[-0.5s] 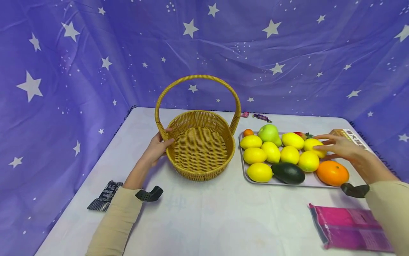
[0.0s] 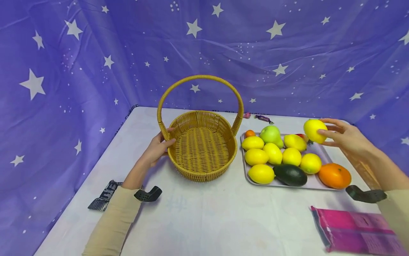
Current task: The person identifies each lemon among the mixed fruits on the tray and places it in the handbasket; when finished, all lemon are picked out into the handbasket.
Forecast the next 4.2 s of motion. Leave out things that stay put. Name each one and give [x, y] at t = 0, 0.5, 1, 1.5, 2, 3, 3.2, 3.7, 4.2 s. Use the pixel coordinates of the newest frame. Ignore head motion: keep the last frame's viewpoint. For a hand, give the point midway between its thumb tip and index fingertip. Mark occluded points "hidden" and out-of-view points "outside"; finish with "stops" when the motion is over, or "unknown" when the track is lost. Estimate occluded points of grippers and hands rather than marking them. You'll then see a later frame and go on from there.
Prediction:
yellow lemon: [315, 131] [261, 130] [210, 141] [185, 160] stops
yellow lemon: [295, 142] [295, 142] [295, 142] [295, 142] [295, 142] [295, 142] [295, 142] [294, 142] [296, 132]
right hand: [322, 126] [268, 125] [213, 137] [186, 157] [196, 154] [293, 126] [301, 131] [296, 140] [299, 127]

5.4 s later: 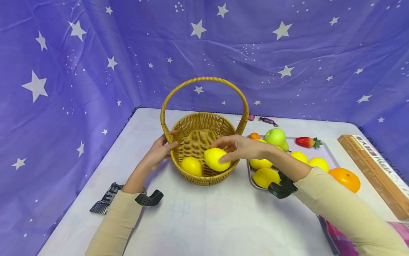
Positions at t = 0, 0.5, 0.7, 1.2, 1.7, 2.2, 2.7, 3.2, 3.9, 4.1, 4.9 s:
yellow lemon: [217, 159] [199, 167] [195, 168] stops
yellow lemon: [318, 166] [318, 166] [318, 166] [318, 166] [318, 166] [318, 166] [317, 167] [317, 168] [321, 162] [321, 150] [251, 142]
right hand: [216, 156] [197, 166] [193, 167] [201, 161] [253, 143] [304, 147] [319, 165] [318, 165] [321, 159] [323, 148] [251, 139]

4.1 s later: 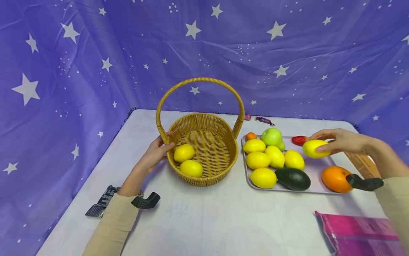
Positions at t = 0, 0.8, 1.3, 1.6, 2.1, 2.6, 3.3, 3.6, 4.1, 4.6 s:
yellow lemon: [316, 149] [247, 142] [211, 166] [205, 169] [199, 171] stops
yellow lemon: [294, 160] [294, 160] [294, 160] [294, 160] [294, 160] [294, 160] [294, 160] [294, 160] [296, 161] [300, 144]
right hand: [318, 146] [247, 139] [208, 166] [203, 169] [197, 172] [211, 158] [291, 133] [305, 141] [296, 156] [303, 139]

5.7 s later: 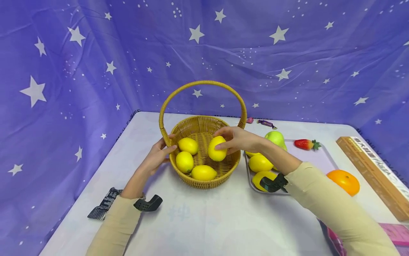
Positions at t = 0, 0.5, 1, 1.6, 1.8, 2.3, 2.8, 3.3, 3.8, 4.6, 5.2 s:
yellow lemon: [217, 148] [201, 155] stops
yellow lemon: [278, 158] [278, 158] [278, 158] [278, 158] [278, 158] [278, 159] [281, 158] [272, 136] [229, 148] [219, 164] [221, 160]
right hand: [216, 143] [199, 150] [206, 145] [261, 139] [277, 141] [282, 154] [283, 153] [276, 131] [228, 146] [214, 160] [253, 155]

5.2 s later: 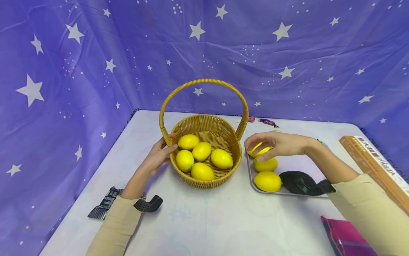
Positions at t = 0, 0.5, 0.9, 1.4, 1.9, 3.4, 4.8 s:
yellow lemon: [267, 181] [267, 181] [264, 181] [265, 181] [264, 153] [220, 167] [220, 167]
yellow lemon: [265, 164] [265, 164] [265, 164] [265, 164] [265, 164] [265, 164] [269, 181]
right hand: [255, 155] [272, 178] [268, 184] [265, 185] [267, 154] [217, 168] [268, 176]

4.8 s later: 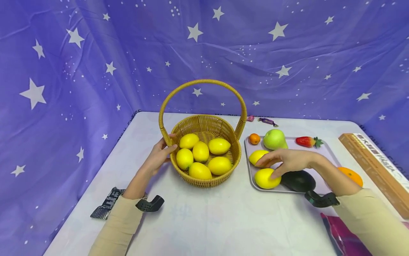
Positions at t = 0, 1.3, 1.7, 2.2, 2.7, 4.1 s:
yellow lemon: [267, 178] [239, 145] [206, 134] stops
right hand: [267, 174] [238, 142] [206, 130] [202, 132] [205, 130] [262, 154]

